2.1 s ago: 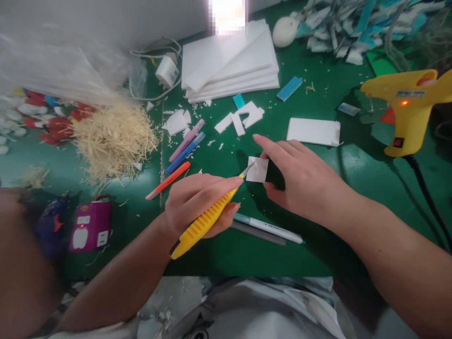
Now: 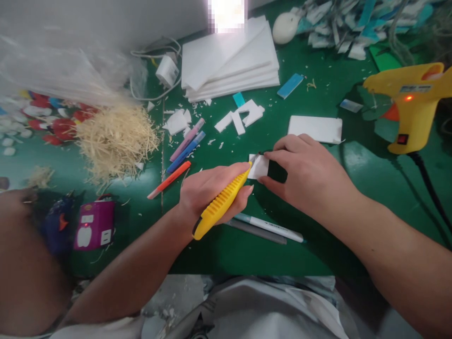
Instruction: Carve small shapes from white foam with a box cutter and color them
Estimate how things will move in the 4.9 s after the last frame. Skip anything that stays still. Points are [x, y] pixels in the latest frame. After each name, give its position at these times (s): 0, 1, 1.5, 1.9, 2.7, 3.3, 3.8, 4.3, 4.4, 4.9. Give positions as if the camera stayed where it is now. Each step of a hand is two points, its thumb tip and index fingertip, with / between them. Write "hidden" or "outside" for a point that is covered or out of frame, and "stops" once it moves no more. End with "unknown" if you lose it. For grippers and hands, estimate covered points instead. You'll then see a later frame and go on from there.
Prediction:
yellow box cutter: [222, 202] [228, 202] [219, 211] [225, 212] [219, 204] [220, 213] [217, 215] [213, 218] [214, 218] [197, 226]
left hand: [249, 184]/[253, 170] [249, 185]/[257, 173] [241, 189]/[255, 178] [259, 190]/[254, 177] [247, 172]/[255, 165] [247, 178]/[255, 172] [243, 181]/[251, 174] [239, 184]/[248, 177] [239, 185]/[249, 178] [233, 186]/[242, 177]

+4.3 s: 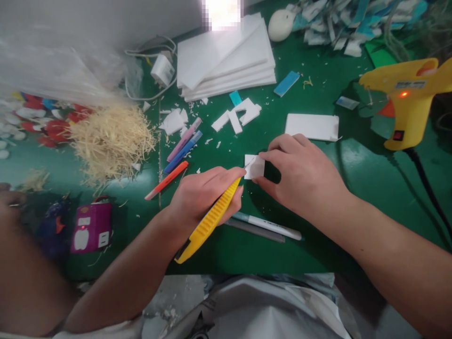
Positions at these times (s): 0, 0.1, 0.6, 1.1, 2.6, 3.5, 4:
yellow box cutter: [210, 218] [211, 218] [194, 226] [217, 203] [222, 205] [201, 216] [216, 201]
left hand: [236, 183]/[246, 176] [236, 184]/[247, 176] [230, 185]/[239, 176] [249, 176]/[257, 166] [249, 175]/[256, 166] [235, 181]/[243, 172] [249, 174]/[255, 163]

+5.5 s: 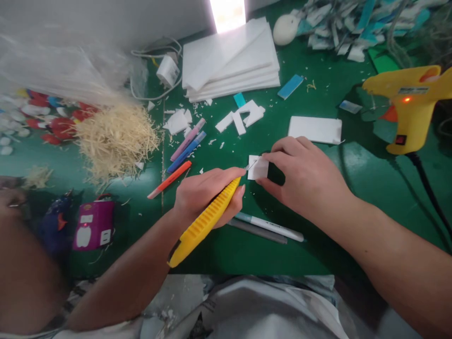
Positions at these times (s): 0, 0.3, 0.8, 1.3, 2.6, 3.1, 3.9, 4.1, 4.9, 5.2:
yellow box cutter: [206, 219] [221, 208] [226, 205] [217, 222] [207, 229] [216, 222] stops
small white foam square: [258, 168] [259, 167] [260, 167] [258, 167] [249, 171] stops
left hand: [239, 182]/[246, 174] [251, 177]/[258, 168] [252, 175]/[260, 167] [243, 183]/[248, 177] [240, 191]/[251, 183] [248, 190]/[255, 181] [249, 185]/[258, 178] [249, 184]/[259, 178] [249, 186]/[258, 179] [247, 188]/[256, 180]
right hand: [263, 174]/[263, 166] [262, 174]/[262, 166] [262, 173]/[264, 166] [262, 176]/[264, 166] [257, 179]/[251, 163] [262, 176]/[253, 167] stops

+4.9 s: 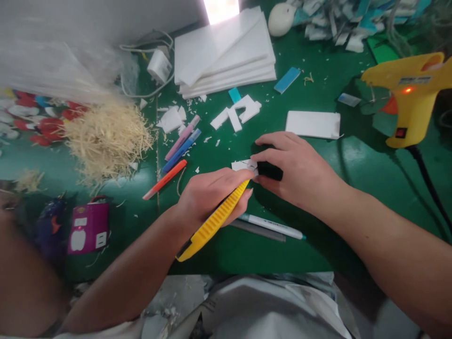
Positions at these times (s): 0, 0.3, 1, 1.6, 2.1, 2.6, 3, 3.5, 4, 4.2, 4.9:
yellow box cutter: [214, 219] [211, 221] [207, 216] [208, 220] [212, 229] [211, 234] [211, 234] [207, 226] [209, 234] [209, 237] [182, 252]
triangular white foam offcut: hidden hidden hidden [249, 162] [248, 163] [254, 163] [259, 162] hidden hidden hidden hidden
left hand: [245, 185]/[255, 177] [244, 187]/[253, 178] [244, 183]/[251, 175] [241, 186]/[251, 177] [244, 192]/[252, 182] [244, 196]/[253, 188] [241, 196]/[252, 187] [242, 191]/[251, 180] [245, 201]/[256, 192] [243, 202]/[258, 196] [219, 198]/[235, 192]
right hand: [256, 173]/[250, 164] [257, 173]/[251, 164] [257, 172]/[250, 165] [256, 173]/[248, 163] [258, 174]/[245, 158] [264, 176]/[236, 167] [264, 160]/[257, 160] [253, 180]/[243, 165] [256, 181]/[238, 173] [256, 179]/[238, 173] [260, 175]/[242, 170]

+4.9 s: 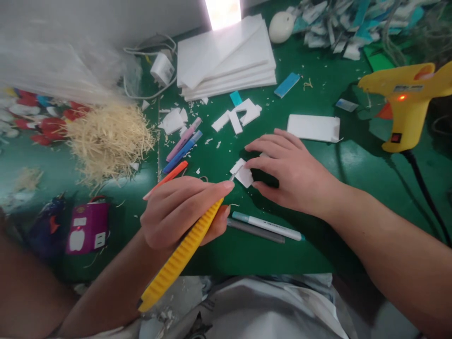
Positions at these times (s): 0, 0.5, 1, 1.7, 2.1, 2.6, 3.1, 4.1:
yellow box cutter: [184, 251] [177, 237] [189, 228] [193, 222] [192, 223] [202, 222] [205, 228] [196, 236]
left hand: [221, 198]/[236, 193] [216, 187]/[225, 175] [226, 184]/[231, 172] [231, 184]/[235, 171] [231, 185]/[235, 172] [235, 184]/[239, 174] [232, 189]/[240, 176] [229, 190]/[234, 180]
right hand: [260, 176]/[242, 171] [250, 182]/[241, 167] [249, 178]/[248, 172] [252, 177]/[252, 172] [253, 176]/[252, 173] [252, 178]/[248, 173] stops

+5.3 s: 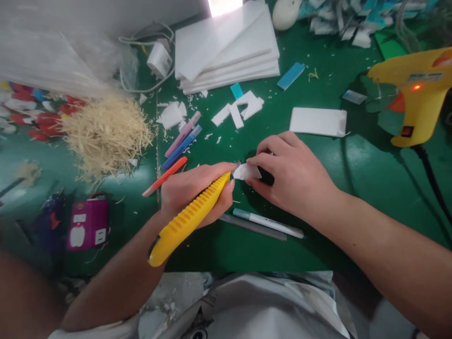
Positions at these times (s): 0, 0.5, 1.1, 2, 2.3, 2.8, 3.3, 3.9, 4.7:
yellow box cutter: [191, 217] [199, 221] [194, 235] [195, 247] [179, 251] [204, 187] [209, 182] [203, 156] [203, 156]
left hand: [230, 179]/[236, 166] [233, 183]/[238, 172] [229, 187]/[238, 180] [231, 193]/[237, 185] [224, 194]/[233, 189] [211, 163]/[225, 146] [199, 164]/[219, 152] [224, 180]/[228, 192] [226, 180]/[222, 199]
right hand: [251, 174]/[249, 171] [251, 174]/[249, 170] [250, 172]/[249, 170] [249, 174]/[249, 168] [250, 174]/[249, 169] [258, 168]/[251, 160] [254, 172]/[243, 152] [233, 185]/[239, 171] [232, 193]/[244, 179]

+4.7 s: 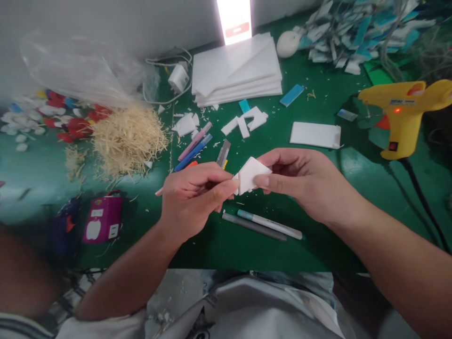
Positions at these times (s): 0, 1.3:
small white foam square: [252, 175] [284, 136]
left hand: [236, 180]/[231, 197] [257, 166]/[264, 148]
right hand: [243, 189]/[251, 179] [280, 147]/[289, 139]

